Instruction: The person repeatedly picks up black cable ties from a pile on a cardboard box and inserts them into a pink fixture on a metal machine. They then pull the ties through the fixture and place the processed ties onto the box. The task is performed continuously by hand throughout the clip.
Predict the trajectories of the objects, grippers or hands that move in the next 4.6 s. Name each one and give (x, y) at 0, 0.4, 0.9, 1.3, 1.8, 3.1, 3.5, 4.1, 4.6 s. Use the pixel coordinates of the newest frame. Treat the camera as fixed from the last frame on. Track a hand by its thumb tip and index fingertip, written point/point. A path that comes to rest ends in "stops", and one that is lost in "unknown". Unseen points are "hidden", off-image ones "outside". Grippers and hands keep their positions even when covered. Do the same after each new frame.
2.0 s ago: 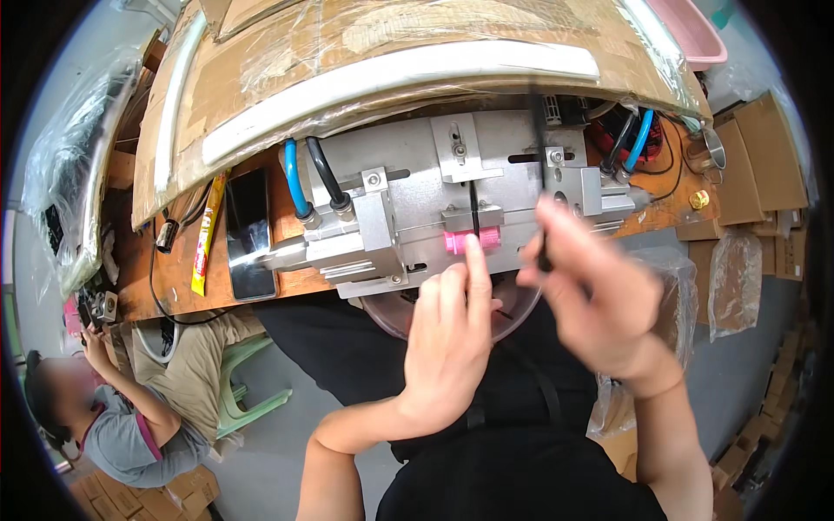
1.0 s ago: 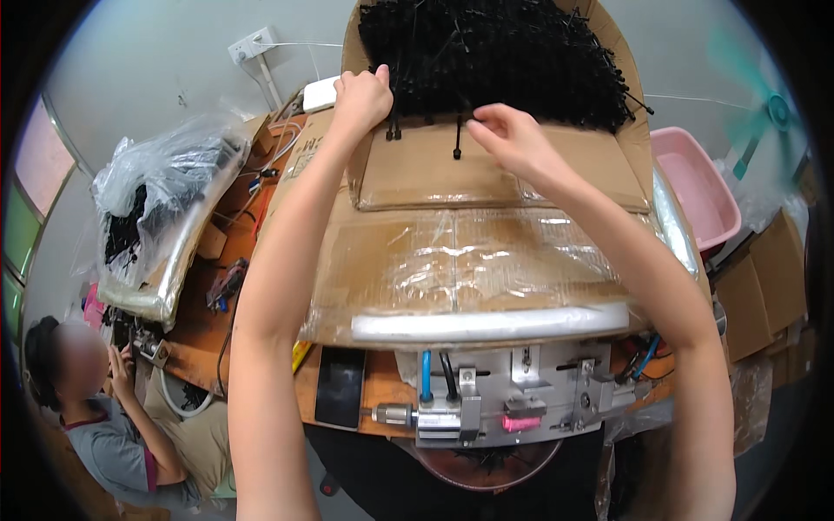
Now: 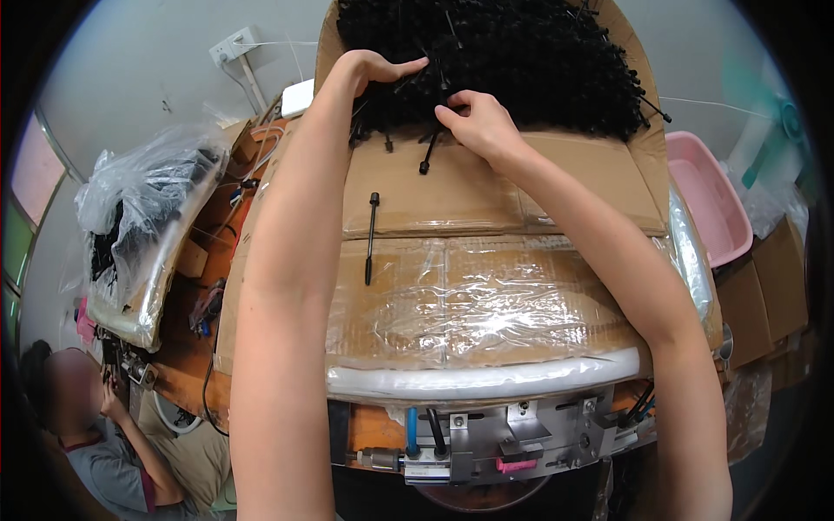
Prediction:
bunch of black cable ties: (401, 99) (396, 107) (391, 120) (391, 128) (410, 156) (544, 304) stops
black cable tie: hidden hidden hidden hidden hidden (459, 298) (441, 314) (447, 406) (518, 446)
black cable tie: hidden hidden hidden hidden hidden hidden (539, 304) (470, 329) (718, 345)
left hand: (436, 66)/(378, 73) (426, 80)/(372, 86) (414, 90)/(379, 109) (402, 94)/(383, 117) (410, 128)/(397, 146) (413, 289)/(417, 266) (430, 363)/(437, 345) (443, 454)/(462, 434) (499, 490)/(520, 455)
right hand: (434, 111)/(450, 104) (431, 110)/(451, 109) (428, 111)/(442, 113) (418, 108)/(431, 117) (430, 145)/(445, 147) (633, 217)/(631, 202) (563, 327)/(555, 323) (522, 318)/(512, 304) (720, 382)/(713, 347)

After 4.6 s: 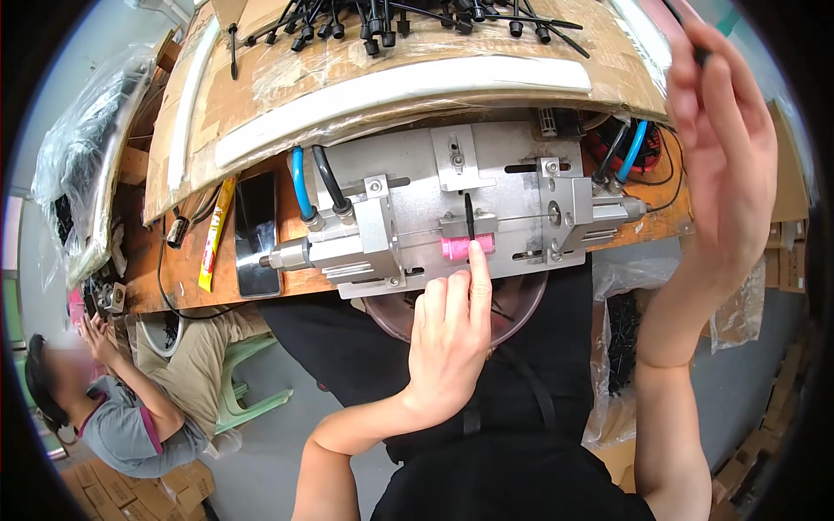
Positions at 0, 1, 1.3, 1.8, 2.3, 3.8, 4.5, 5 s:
black cable tie: (680, 20) (473, 240) hidden hidden hidden hidden hidden hidden
black cable tie: hidden hidden (359, 8) (369, 13) outside hidden hidden hidden
black cable tie: hidden hidden hidden outside hidden (479, 241) hidden hidden
black cable tie: hidden hidden hidden hidden (391, 41) (340, 75) (471, 230) hidden
black cable tie: hidden hidden hidden hidden hidden hidden (404, 28) (378, 30)
left hand: (463, 305)/(474, 240) (480, 359)/(473, 349) (487, 365)/(489, 351) (362, 35)/(367, 19) (250, 56)/(247, 16) (321, 145)/(339, 85) (464, 301)/(481, 233) (363, 75)/(369, 62)
right hand: (712, 73)/(679, 32) (485, 300)/(488, 241) (561, 138)/(566, 110) (488, 5)/outside unknown

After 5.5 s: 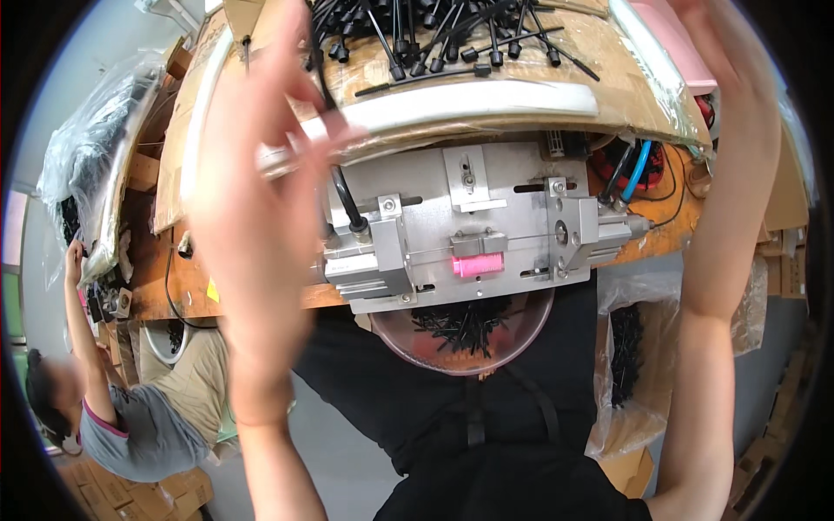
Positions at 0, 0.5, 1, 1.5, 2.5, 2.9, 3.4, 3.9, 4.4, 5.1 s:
black cable tie: (319, 72) (478, 249) (477, 286) hidden hidden hidden hidden hidden hidden hidden
black cable tie: (561, 27) (716, 89) (486, 261) (475, 266) hidden hidden hidden hidden hidden hidden
black cable tie: (424, 79) (424, 79) (437, 154) (448, 225) hidden hidden hidden hidden hidden hidden
black cable tie: hidden hidden hidden hidden (351, 60) (327, 138) (479, 246) hidden hidden hidden
black cable tie: hidden hidden hidden hidden (419, 48) (391, 34) (697, 48) (480, 262) (483, 266) hidden
black cable tie: hidden hidden hidden hidden hidden hidden hidden (412, 49) (366, 93) (479, 245)
left hand: (325, 120)/(310, 24) (475, 316)/(485, 260) (493, 83)/(460, 63) (447, 327)/(457, 278) (358, 87)/(358, 62) (357, 234)/(349, 145) (468, 320)/(479, 255) (413, 64)/(417, 47) (340, 181)/(355, 99) (480, 311)/(477, 252)

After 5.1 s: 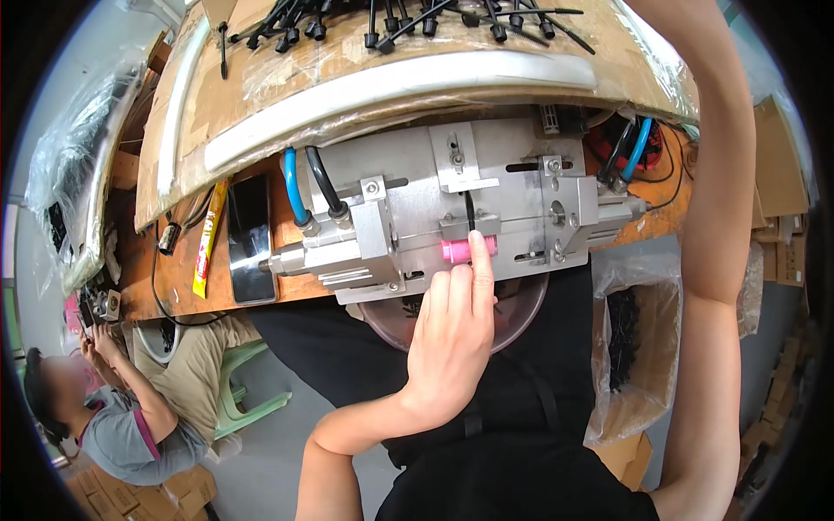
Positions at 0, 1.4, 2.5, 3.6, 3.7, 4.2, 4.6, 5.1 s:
black cable tie: hidden hidden hidden (398, 78) (408, 109) (468, 227) (470, 250) hidden
left hand: (473, 294)/(468, 234) (460, 304)/(470, 237) (460, 314)/(469, 249) (383, 73)/(408, 53) (404, 205)/(417, 175) (461, 310)/(469, 239) (428, 210)/(443, 136) (378, 78)/(386, 58)
right hand: outside (696, 62)/(699, 19) outside (472, 308)/(459, 260) (487, 317)/(471, 281) (506, 386)/(499, 374) (524, 307)/(527, 297) outside

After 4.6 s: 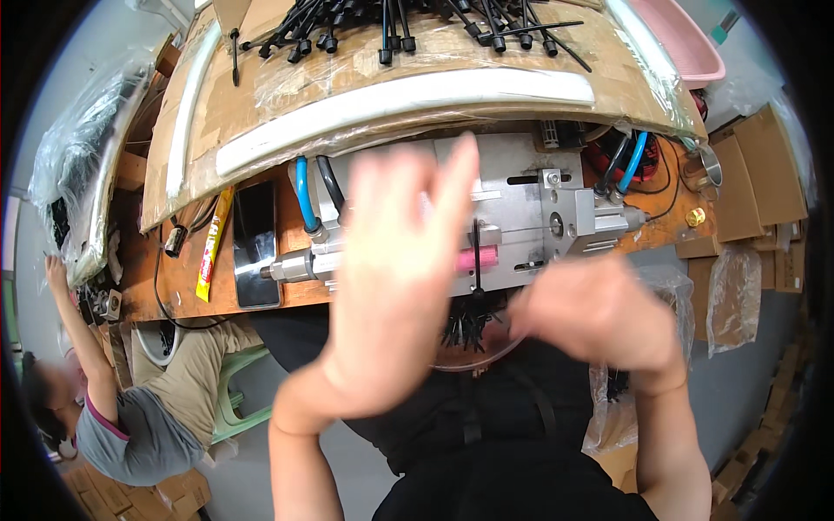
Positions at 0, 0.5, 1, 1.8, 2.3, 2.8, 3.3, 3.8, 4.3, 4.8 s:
black cable tie: (386, 29) (383, 29) (469, 244) hidden hidden hidden hidden hidden hidden hidden
black cable tie: hidden hidden hidden (468, 249) (485, 258) hidden hidden hidden hidden hidden
black cable tie: hidden hidden (364, 51) (362, 41) (468, 247) hidden hidden hidden hidden hidden
black cable tie: hidden hidden (500, 37) (500, 37) (486, 43) (559, 245) (473, 250) hidden hidden hidden
black cable tie: hidden hidden (375, 47) (375, 47) (375, 47) (375, 47) (368, 79) (472, 240) (479, 269) hidden
left hand: (436, 220)/(454, 147) (391, 88)/(400, 68) (457, 324)/(472, 259) (353, 84)/(352, 65) (469, 324)/(473, 264) (448, 265)/(465, 191) (379, 151)/(393, 101) (476, 318)/(477, 251) (470, 63)/(484, 27) (321, 112)/(332, 85)
right hand: (528, 317)/(531, 307) outside unknown

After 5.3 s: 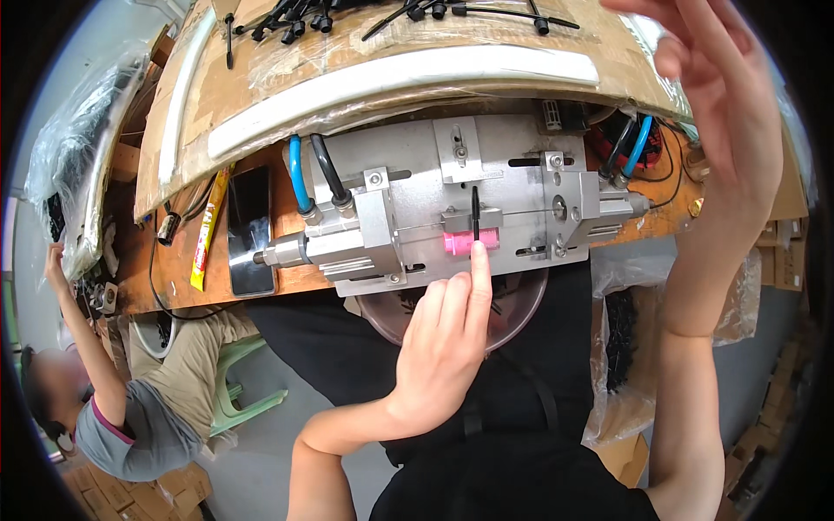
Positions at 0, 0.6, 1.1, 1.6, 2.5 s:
black cable tie: (476, 225) (485, 240) hidden hidden hidden
black cable tie: hidden (520, 242) (476, 234) hidden hidden
black cable tie: (515, 14) (515, 14) (522, 32) (477, 220) hidden
black cable tie: (536, 13) (536, 13) (536, 13) (513, 110) (474, 236)
left hand: (462, 309)/(477, 244) (464, 124)/(493, 66) (477, 53)/(481, 48) (461, 306)/(478, 252) (416, 313)/(416, 238)
right hand: outside (515, 302)/(521, 249) (482, 297)/(479, 245) (554, 11)/outside (481, 296)/(480, 246)

